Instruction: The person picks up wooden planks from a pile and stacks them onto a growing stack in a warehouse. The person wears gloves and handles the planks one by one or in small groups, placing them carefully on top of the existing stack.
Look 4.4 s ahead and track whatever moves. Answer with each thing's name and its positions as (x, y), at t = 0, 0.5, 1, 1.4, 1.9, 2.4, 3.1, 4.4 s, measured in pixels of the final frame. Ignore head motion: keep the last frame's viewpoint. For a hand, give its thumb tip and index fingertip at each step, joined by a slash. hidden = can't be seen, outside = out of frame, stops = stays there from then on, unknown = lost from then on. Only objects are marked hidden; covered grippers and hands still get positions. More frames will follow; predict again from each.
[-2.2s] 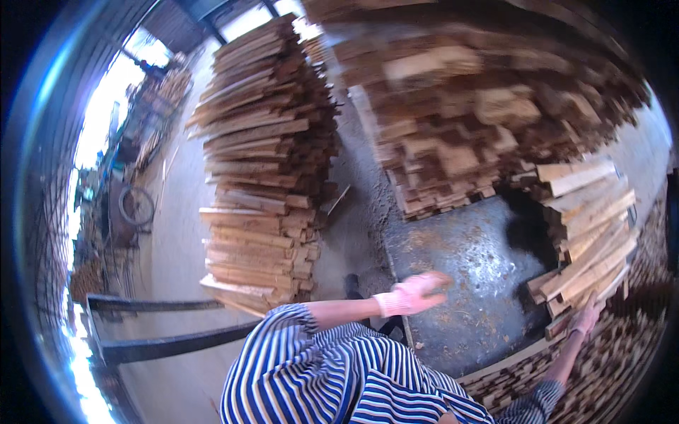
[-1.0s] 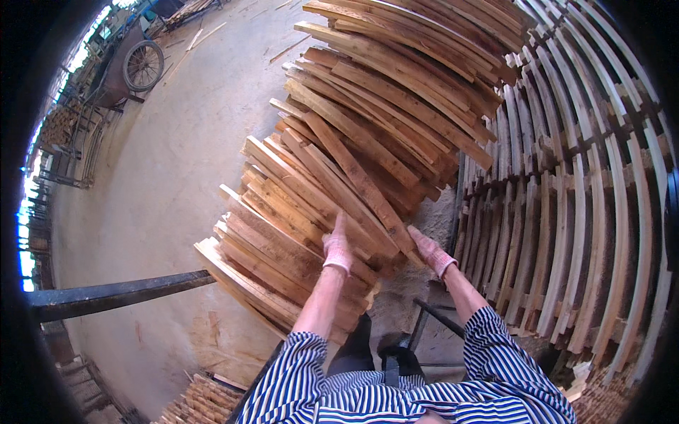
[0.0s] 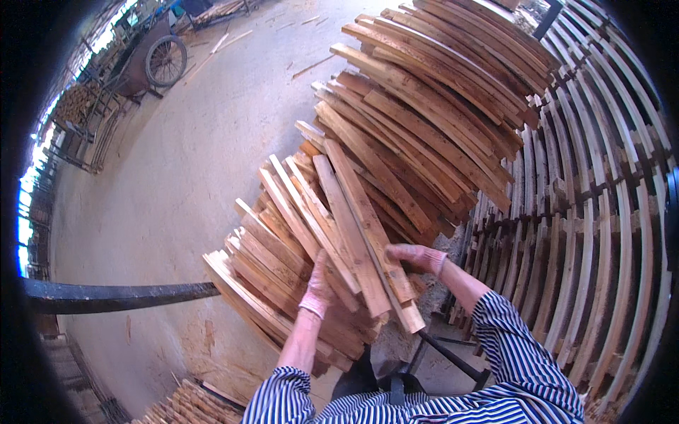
bundle of wooden planks: (342, 231) (383, 287) (550, 391) hidden hidden (599, 422) hidden hidden
bundle of wooden planks: (278, 242) (278, 242) (278, 242) (278, 242) (278, 242) (278, 242) (278, 242) (308, 268)
left hand: (326, 249)/(340, 247) (332, 288)/(346, 280) (419, 335)/(425, 312) outside/(529, 397) (515, 421)/(529, 405) (598, 390)/(603, 377) (423, 402)/(416, 385) (308, 290)/(322, 289)
right hand: (385, 258)/(376, 258) (391, 316)/(378, 315) (468, 381)/(463, 333) outside/(560, 409) outside/(540, 422) (601, 383)/(597, 397) (543, 412)/(559, 404) (359, 303)/(360, 301)

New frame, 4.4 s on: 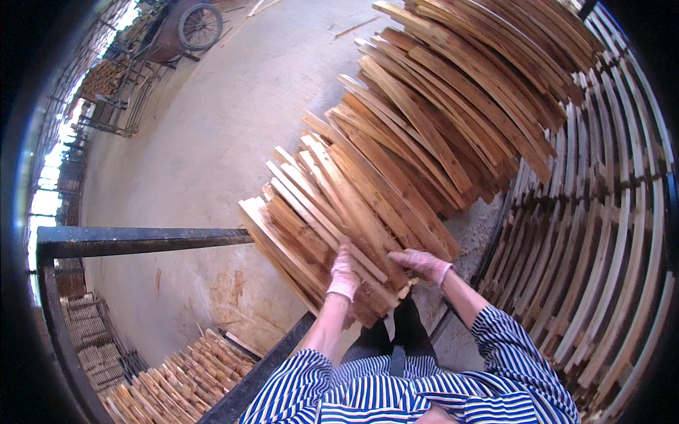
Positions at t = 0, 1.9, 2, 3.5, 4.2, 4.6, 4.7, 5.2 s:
bundle of wooden planks: (345, 220) (563, 275) (560, 296) hidden hidden hidden hidden hidden
bundle of wooden planks: (299, 246) (299, 246) (299, 246) (299, 246) (315, 256) (307, 259) (307, 259) (330, 262)
left hand: (343, 239)/(357, 241) (509, 400)/(523, 374) (505, 407)/(522, 382) (355, 316)/(345, 310) (320, 277)/(307, 283) (312, 278)/(303, 284) (309, 277)/(308, 282) (334, 276)/(342, 279)
right hand: (392, 257)/(394, 257) outside/(554, 411) outside/(553, 416) (469, 364)/(483, 349) (385, 290)/(373, 293) (370, 297)/(360, 304) (363, 290)/(352, 298) (369, 278)/(366, 285)

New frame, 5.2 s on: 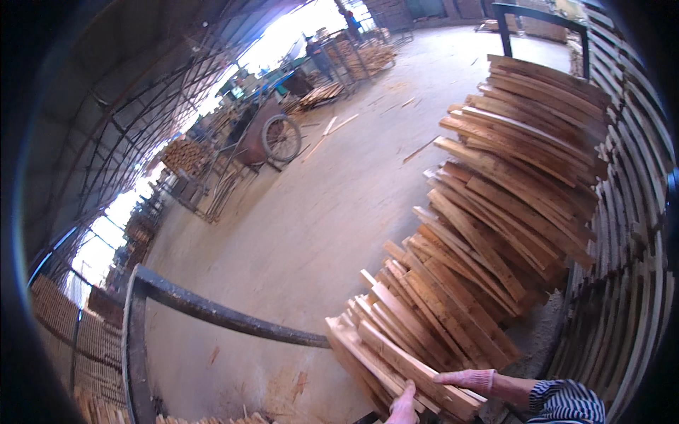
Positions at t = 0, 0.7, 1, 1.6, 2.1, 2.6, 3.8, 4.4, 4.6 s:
bundle of wooden planks: (403, 366) (461, 362) (557, 396) hidden hidden hidden hidden hidden hidden
bundle of wooden planks: hidden (398, 395) (398, 395) (398, 395) (398, 395) (398, 395) (365, 368) (370, 354) (375, 354)
left hand: (404, 380)/(410, 384) (442, 371)/(445, 356) (531, 416)/(542, 385) unknown
right hand: (436, 379)/(432, 387) (461, 411)/(487, 371) outside unknown

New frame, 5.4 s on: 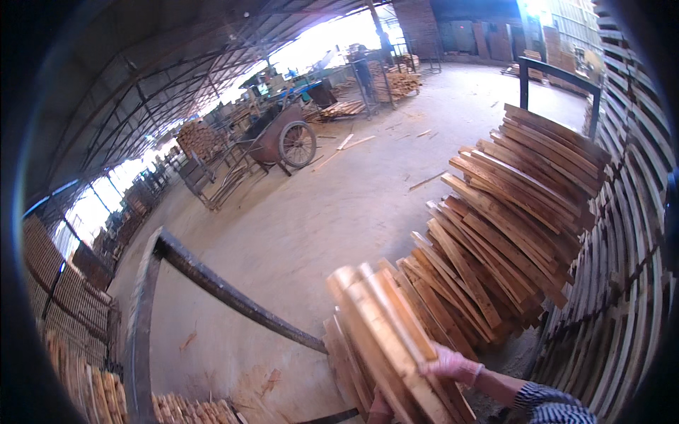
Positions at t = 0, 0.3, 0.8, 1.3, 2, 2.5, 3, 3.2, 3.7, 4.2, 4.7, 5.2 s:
bundle of wooden planks: (395, 344) (425, 359) (487, 416) hidden hidden hidden hidden hidden hidden hidden hidden hidden
bundle of wooden planks: hidden (526, 189) (526, 189) (526, 189) (526, 189) (526, 189) (526, 189) (526, 189) (526, 189) (528, 193) (518, 192) (512, 200)
left hand: (378, 370)/(396, 365) (417, 374)/(408, 359) outside/(440, 386) unknown
right hand: (422, 377)/(419, 356) (449, 386)/(448, 362) outside/(487, 418) unknown

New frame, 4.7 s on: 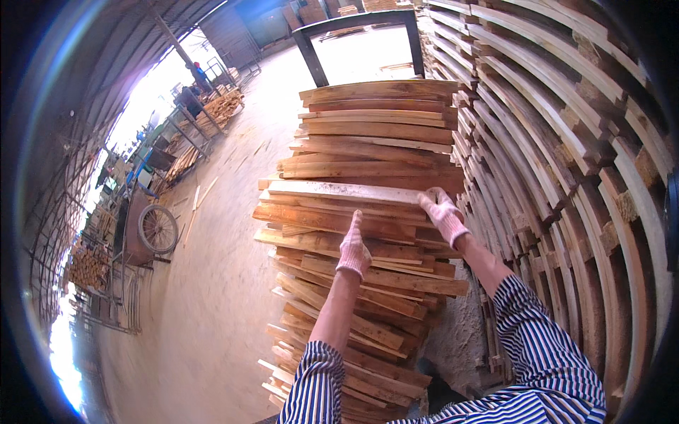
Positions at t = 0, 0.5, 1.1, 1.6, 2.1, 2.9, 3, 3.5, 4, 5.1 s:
bundle of wooden planks: (342, 207) (337, 222) (347, 275) (384, 366) (480, 418) hidden hidden hidden hidden hidden
left hand: (352, 221)/(357, 220) (334, 235)/(352, 226) (343, 295)/(365, 288) (409, 398)/(397, 381) outside unknown
right hand: (416, 198)/(427, 195) (388, 220)/(407, 207) (386, 308)/(391, 287) (413, 397)/(413, 358) outside unknown

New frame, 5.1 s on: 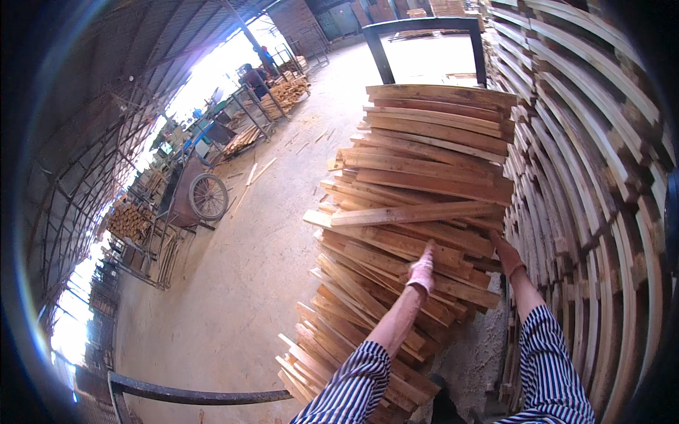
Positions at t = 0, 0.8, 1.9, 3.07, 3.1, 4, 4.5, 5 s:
bundle of wooden planks: (403, 233) (401, 248) (403, 250) (377, 312) (382, 317) outside hidden hidden
left hand: (436, 241)/(430, 263) (430, 273)/(433, 265) (417, 268)/(421, 266) (375, 331)/(382, 322) (376, 336)/(384, 328) outside outside unknown
right hand: (498, 235)/(497, 233) (465, 273)/(473, 261) (436, 296)/(455, 271) (398, 352)/(412, 328) (398, 359)/(415, 332) outside unknown

